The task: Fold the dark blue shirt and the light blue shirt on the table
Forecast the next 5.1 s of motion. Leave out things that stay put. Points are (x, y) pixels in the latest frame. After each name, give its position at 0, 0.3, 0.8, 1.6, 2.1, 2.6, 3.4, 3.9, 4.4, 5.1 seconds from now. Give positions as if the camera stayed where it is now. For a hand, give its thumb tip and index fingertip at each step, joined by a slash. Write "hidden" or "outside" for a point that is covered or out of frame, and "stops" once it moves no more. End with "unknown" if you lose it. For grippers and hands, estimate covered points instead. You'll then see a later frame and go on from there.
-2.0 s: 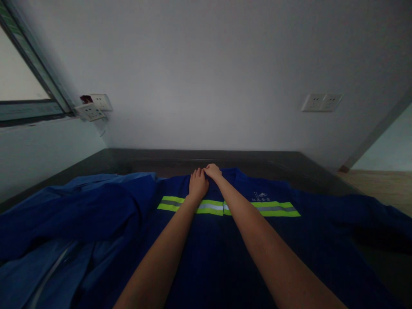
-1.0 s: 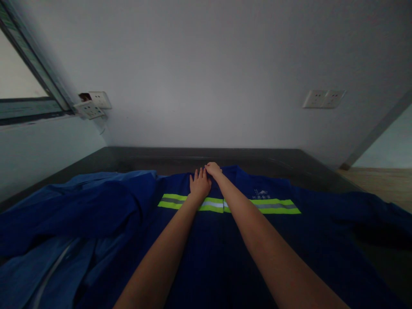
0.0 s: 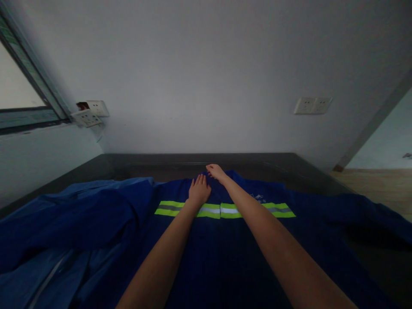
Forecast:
dark blue shirt with reflective stripe: (219, 239) (221, 237) (219, 240) (219, 247) (218, 247) (221, 255) (222, 255) (220, 256) stops
left hand: (208, 185)/(206, 177) (209, 185)/(206, 177) (210, 182)/(206, 174) (212, 181)/(207, 172) (217, 186)/(212, 178) (220, 195)/(211, 183) (220, 196)/(216, 183) (219, 202)/(216, 186) (216, 195)/(214, 185) (212, 193)/(212, 184)
right hand: (208, 166)/(206, 168) (235, 169)/(232, 165) (230, 180)/(233, 174) (227, 181)/(232, 174) (230, 177)/(232, 171) (221, 192)/(232, 182) (226, 189)/(231, 180) (222, 191)/(228, 184) (222, 191)/(227, 183) (219, 196)/(224, 184)

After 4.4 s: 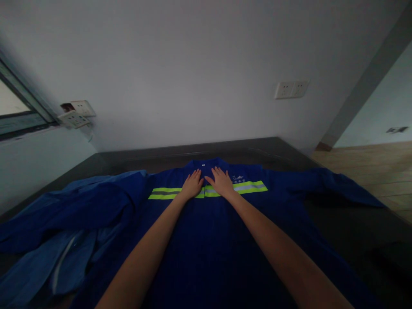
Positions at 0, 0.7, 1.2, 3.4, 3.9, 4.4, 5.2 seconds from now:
dark blue shirt with reflective stripe: (207, 227) (208, 228) (205, 227) hidden (202, 235) (204, 227) (198, 228)
left hand: (203, 179)/(201, 171) (198, 178)/(199, 171) (179, 175)/(181, 166) unknown
right hand: (206, 176)/(212, 169) (204, 180)/(210, 170) (190, 172)/(188, 166) (158, 185)/(165, 177) (158, 188)/(164, 178) (158, 188)/(164, 179) (130, 207)/(145, 184)

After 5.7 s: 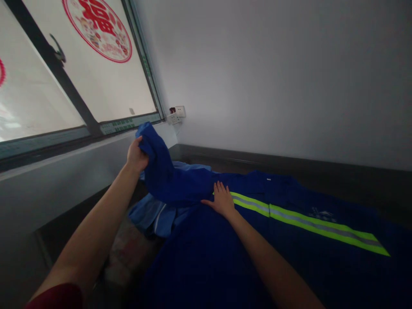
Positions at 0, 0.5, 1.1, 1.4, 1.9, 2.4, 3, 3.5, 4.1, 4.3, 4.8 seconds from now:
dark blue shirt with reflective stripe: (254, 245) (269, 265) (273, 275) (268, 283) (269, 282) (267, 280) (264, 283) (258, 275) (255, 271) (249, 258) (240, 244)
light blue shirt: (162, 207) (162, 207) (162, 207) (162, 207) (162, 207) (162, 207) (162, 207) (164, 189) (160, 189) stops
left hand: (143, 137)/(152, 135) (237, 159)/(241, 156) (229, 229)/(244, 210) (195, 208)/(195, 185) (192, 206)/(202, 195) (189, 208)/(199, 199) (189, 211)/(200, 198) (189, 196)/(191, 189) (191, 213)/(198, 201) (189, 216)/(197, 207) (188, 212)/(193, 206)
right hand: (202, 198)/(216, 183) (250, 173)/(245, 170) (287, 213)/(287, 209) (309, 207)/(308, 199) (384, 269)/(380, 255) unknown

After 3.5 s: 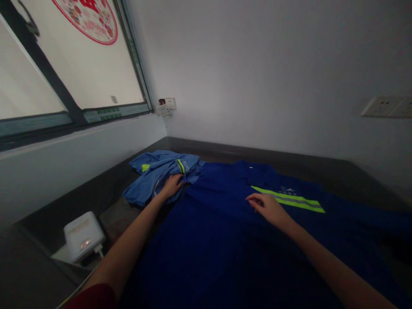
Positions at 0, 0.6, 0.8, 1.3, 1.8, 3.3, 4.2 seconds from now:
dark blue shirt with reflective stripe: (241, 232) (240, 228) (235, 221) (228, 214) (229, 214) (230, 221) (232, 219)
left hand: (183, 182)/(184, 177) (187, 194)/(193, 184) (186, 197)/(192, 189) (184, 195)/(188, 189) (183, 193)/(187, 188) (195, 198)/(201, 189) (196, 203)/(202, 191)
right hand: (250, 201)/(246, 201) (227, 174)/(223, 175) (214, 165)/(212, 165) (205, 165)/(204, 163) (207, 163)/(205, 162) (204, 168)/(204, 165) (204, 163)/(206, 162)

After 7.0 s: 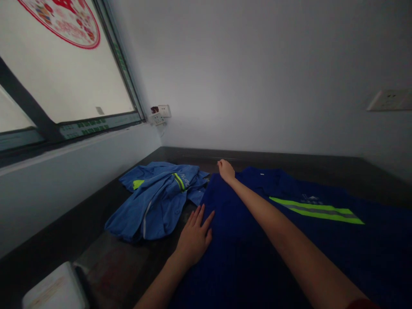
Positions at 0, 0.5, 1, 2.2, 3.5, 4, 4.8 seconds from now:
dark blue shirt with reflective stripe: (255, 239) (254, 239) (256, 242) (259, 250) (288, 256) (289, 254) (283, 266)
left hand: (209, 229)/(214, 211) (208, 229)/(214, 212) (209, 229)/(214, 212) (208, 229)/(215, 213) (213, 176)/(214, 173) (214, 176)/(211, 174) (213, 207)/(213, 193)
right hand: (219, 164)/(218, 166) (208, 171)/(212, 171) (213, 174)/(209, 172) (267, 200)/(262, 195) outside/(385, 296) outside outside/(376, 298)

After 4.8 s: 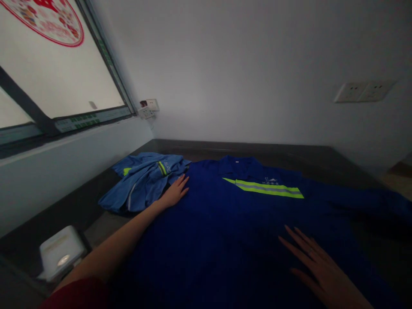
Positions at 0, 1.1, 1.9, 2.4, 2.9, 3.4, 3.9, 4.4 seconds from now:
dark blue shirt with reflective stripe: (232, 227) (235, 224) (244, 221) (244, 221) (244, 221) (244, 221) (241, 211) (243, 208)
left hand: (188, 188)/(189, 177) (200, 174)/(197, 169) (203, 176)/(203, 171) (205, 177)/(205, 169) (290, 198)/(297, 193) (332, 208)/(334, 200) (333, 210)/(335, 201) (333, 212)/(332, 203)
right hand: (292, 270)/(281, 241) (288, 268)/(279, 240) (288, 266)/(279, 238) (295, 268)/(283, 239) (317, 255)/(305, 244) (330, 256)/(316, 246) (409, 225)/(404, 211) outside

